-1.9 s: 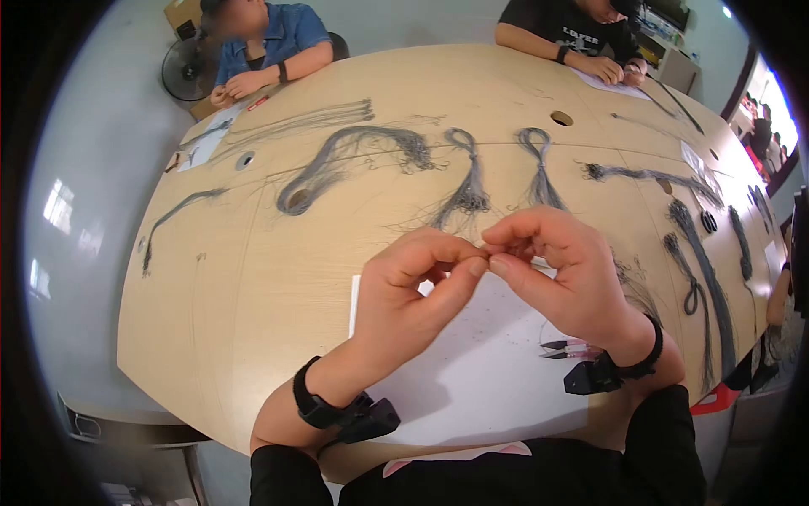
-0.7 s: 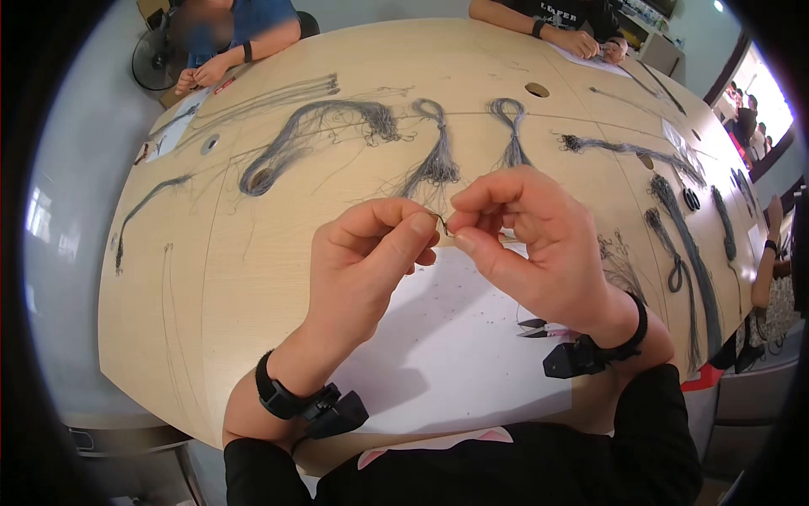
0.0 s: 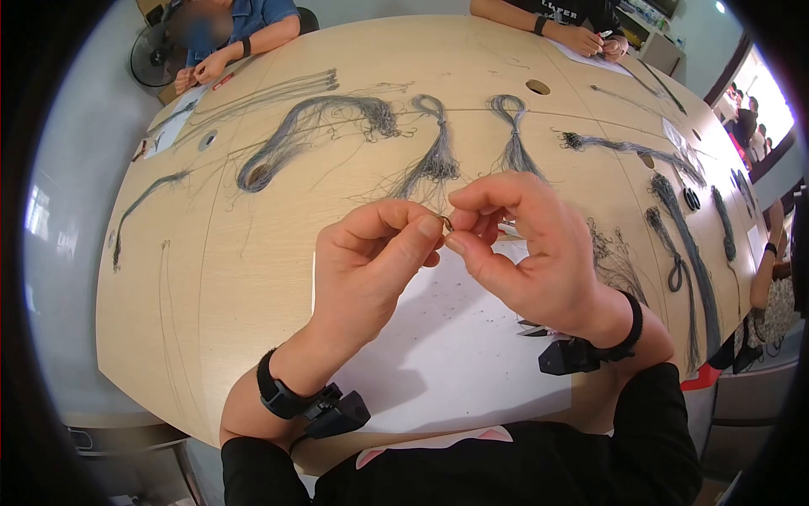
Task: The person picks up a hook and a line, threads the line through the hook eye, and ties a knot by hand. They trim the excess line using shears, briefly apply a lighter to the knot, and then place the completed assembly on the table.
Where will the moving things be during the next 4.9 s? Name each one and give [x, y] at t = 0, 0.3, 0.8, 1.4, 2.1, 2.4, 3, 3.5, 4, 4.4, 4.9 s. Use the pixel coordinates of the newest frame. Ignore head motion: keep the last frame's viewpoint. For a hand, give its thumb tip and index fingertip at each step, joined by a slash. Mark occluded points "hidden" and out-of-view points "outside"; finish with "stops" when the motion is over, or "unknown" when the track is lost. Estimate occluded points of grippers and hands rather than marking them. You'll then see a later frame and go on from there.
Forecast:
fish hook with line: [446, 223] [445, 218] [440, 215] outside hidden hidden [404, 107] [410, 169] [397, 121] [129, 119] hidden
left hand: [427, 228]/[437, 225] [425, 223]/[435, 221] [421, 220]/[431, 218] [448, 229]/[498, 232] [587, 258]/[634, 290] [444, 158]/[567, 192] [370, 143]/[385, 107] [371, 172]/[394, 147] [368, 124]/[383, 107] [113, 153]/[129, 114] unknown
right hand: [464, 240]/[464, 206] [466, 227]/[468, 191] [458, 217]/[463, 195] outside unknown

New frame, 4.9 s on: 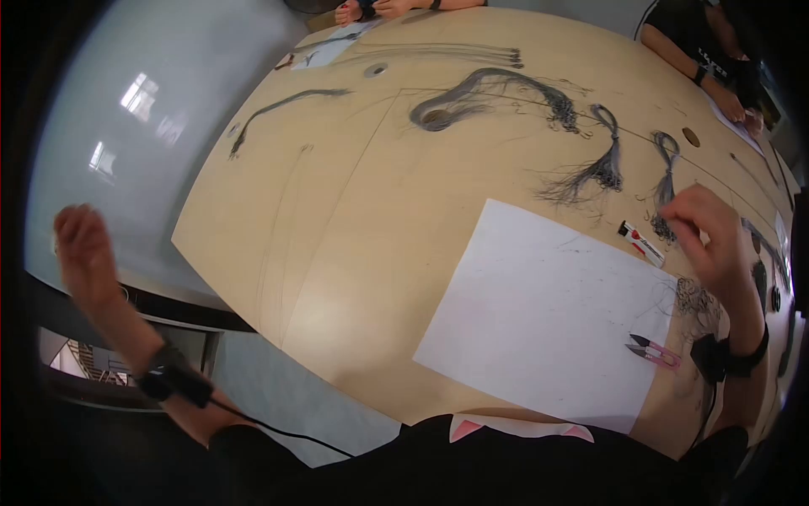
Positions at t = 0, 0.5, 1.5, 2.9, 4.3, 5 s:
fish hook with line: [66, 213] [222, 141] hidden hidden hidden [390, 138]
fish hook with line: hidden hidden hidden [720, 278] [724, 371] [667, 222]
left hand: [61, 230]/[62, 233] [213, 139]/[218, 135] [317, 127]/[315, 116] [601, 260]/[603, 233] [582, 300]/[601, 279] [612, 288]/[628, 250]
right hand: [679, 222]/[675, 215] [678, 253]/[676, 244] [749, 268]/[746, 259] [721, 290]/[723, 282] [728, 372]/[728, 377] [681, 222]/[672, 236]

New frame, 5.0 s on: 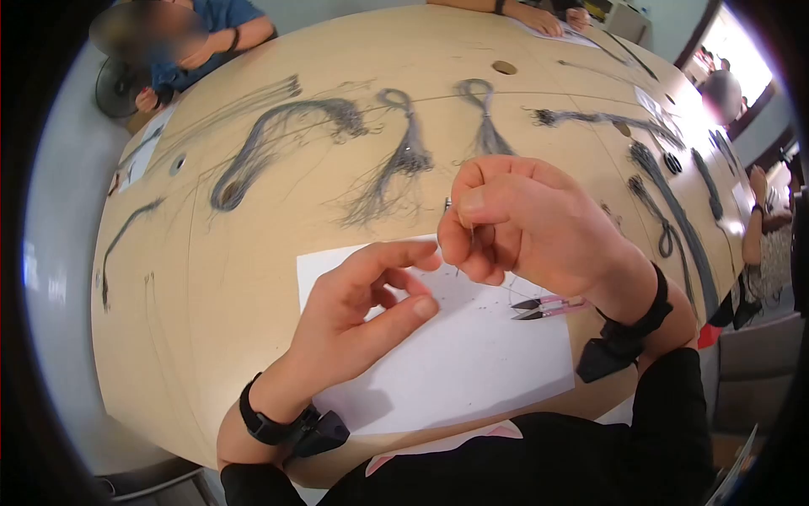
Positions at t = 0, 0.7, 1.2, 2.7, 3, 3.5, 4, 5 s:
fish hook with line: [447, 206] [402, 244] [409, 242] [398, 242] [400, 246] [400, 255] [399, 252] [392, 241]
left hand: [428, 307]/[430, 253] [383, 247]/[400, 239] [391, 249]/[405, 246] [381, 243]/[387, 235] [387, 248]/[393, 242] [384, 249]/[394, 252] [388, 250]/[395, 256] [389, 252]/[396, 260]
right hand: [468, 195]/[464, 218] [427, 181]/[425, 180] [434, 239]/[427, 225] [420, 238]/[421, 227] [415, 250]/[419, 241] [413, 247]/[422, 246] [415, 253]/[417, 249] [413, 235]/[413, 235]

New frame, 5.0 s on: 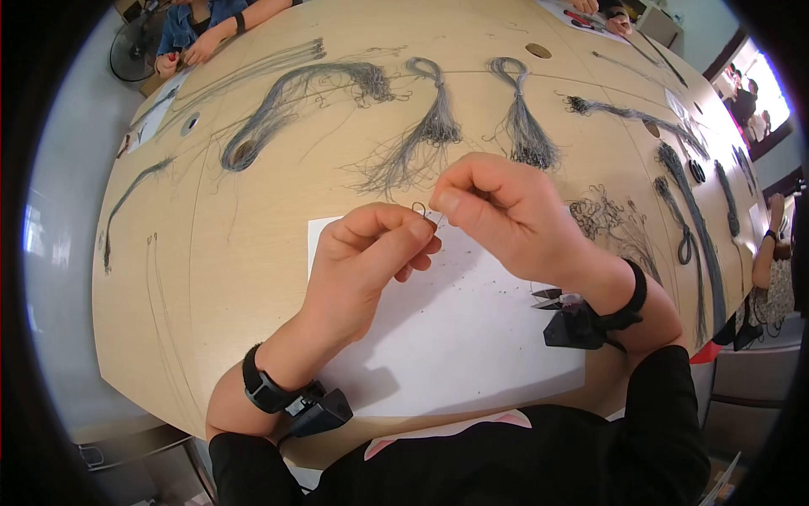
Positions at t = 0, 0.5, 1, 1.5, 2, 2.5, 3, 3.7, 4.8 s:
pink thread snips: [554, 300] [554, 300] [554, 300] [554, 300] [554, 300] [554, 300] [554, 300] [570, 296] [467, 223]
fish hook with line: [421, 210] [423, 215] [422, 219] [426, 221] [427, 220] [412, 206] [209, 146] hidden [418, 231]
left hand: [416, 222]/[423, 232] [420, 227]/[429, 235] [413, 227]/[420, 237] [421, 229]/[431, 241] [421, 231]/[431, 239] [397, 210]/[411, 216] [179, 177]/[204, 158] [210, 232]/[223, 230] [412, 253]/[427, 248]
right hand: [446, 205]/[445, 206] [442, 222]/[450, 215] [455, 201]/[460, 197] [444, 231]/[449, 218] [449, 229]/[458, 222] [476, 182]/[480, 172] [563, 146]/[563, 144] [581, 309]/[587, 287] [435, 242]/[440, 223]

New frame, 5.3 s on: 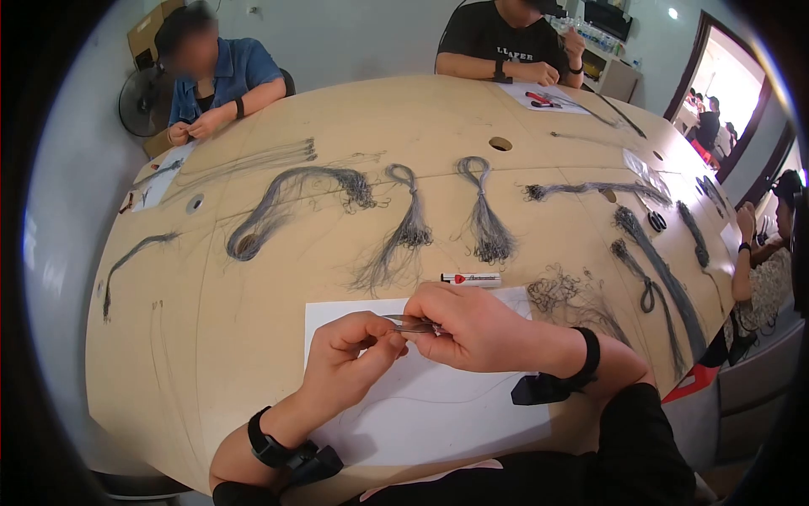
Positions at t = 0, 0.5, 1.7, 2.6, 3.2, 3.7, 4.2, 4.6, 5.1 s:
pink thread snips: [417, 325] [429, 302] [411, 317] [409, 319] [411, 318] [436, 294] stops
fish hook with line: [396, 329] [374, 305] [385, 312] [390, 319] [382, 319] [383, 309] [404, 320] [411, 328] [409, 327]
left hand: [395, 339]/[401, 340] [373, 319]/[381, 316] [381, 326]/[393, 317] [385, 328]/[394, 324] [381, 326]/[386, 319] [382, 321]/[388, 325] [402, 337]/[407, 336] [404, 339]/[413, 340] [406, 339]/[411, 333]
right hand: [416, 338]/[418, 323] [419, 320]/[412, 295] [403, 344]/[405, 312] [409, 344]/[411, 317] [413, 339]/[408, 316] [421, 319]/[416, 294] [416, 316]/[411, 293] [417, 319]/[410, 302] [419, 314]/[407, 300]

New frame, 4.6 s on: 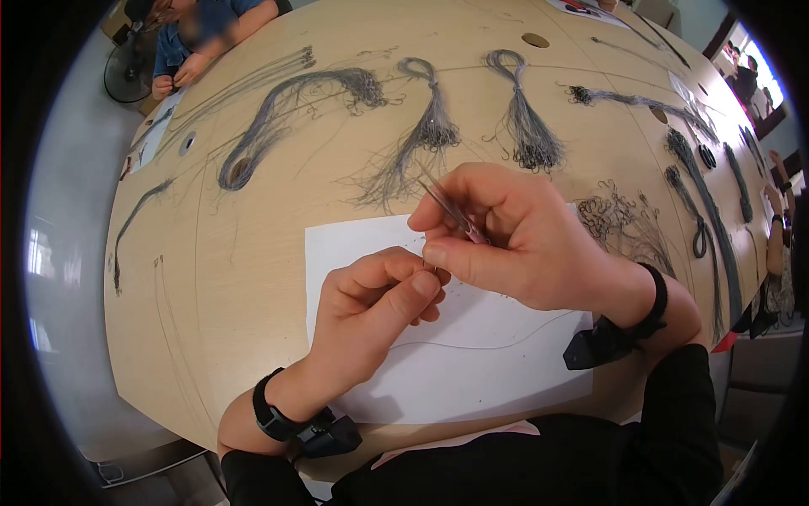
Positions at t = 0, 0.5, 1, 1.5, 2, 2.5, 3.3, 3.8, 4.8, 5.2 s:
pink thread snips: [460, 219] [460, 217] [461, 218] [462, 227] [472, 206] [491, 185] [468, 217] [458, 219] [737, 119] [670, 151]
fish hook with line: [432, 267] [428, 264] [428, 262] [423, 259] [380, 214] hidden hidden [150, 267] [163, 270] [163, 270]
left hand: [422, 283]/[435, 283] [425, 281]/[432, 272] [422, 273]/[428, 270] [422, 276]/[427, 266] [331, 210]/[359, 177] unknown
right hand: [441, 254]/[431, 227] [443, 247]/[425, 224] [443, 243]/[428, 217] [439, 253]/[436, 223] [435, 258]/[432, 223] [455, 217]/[453, 200] [445, 249]/[443, 235] [439, 243]/[438, 232] unknown

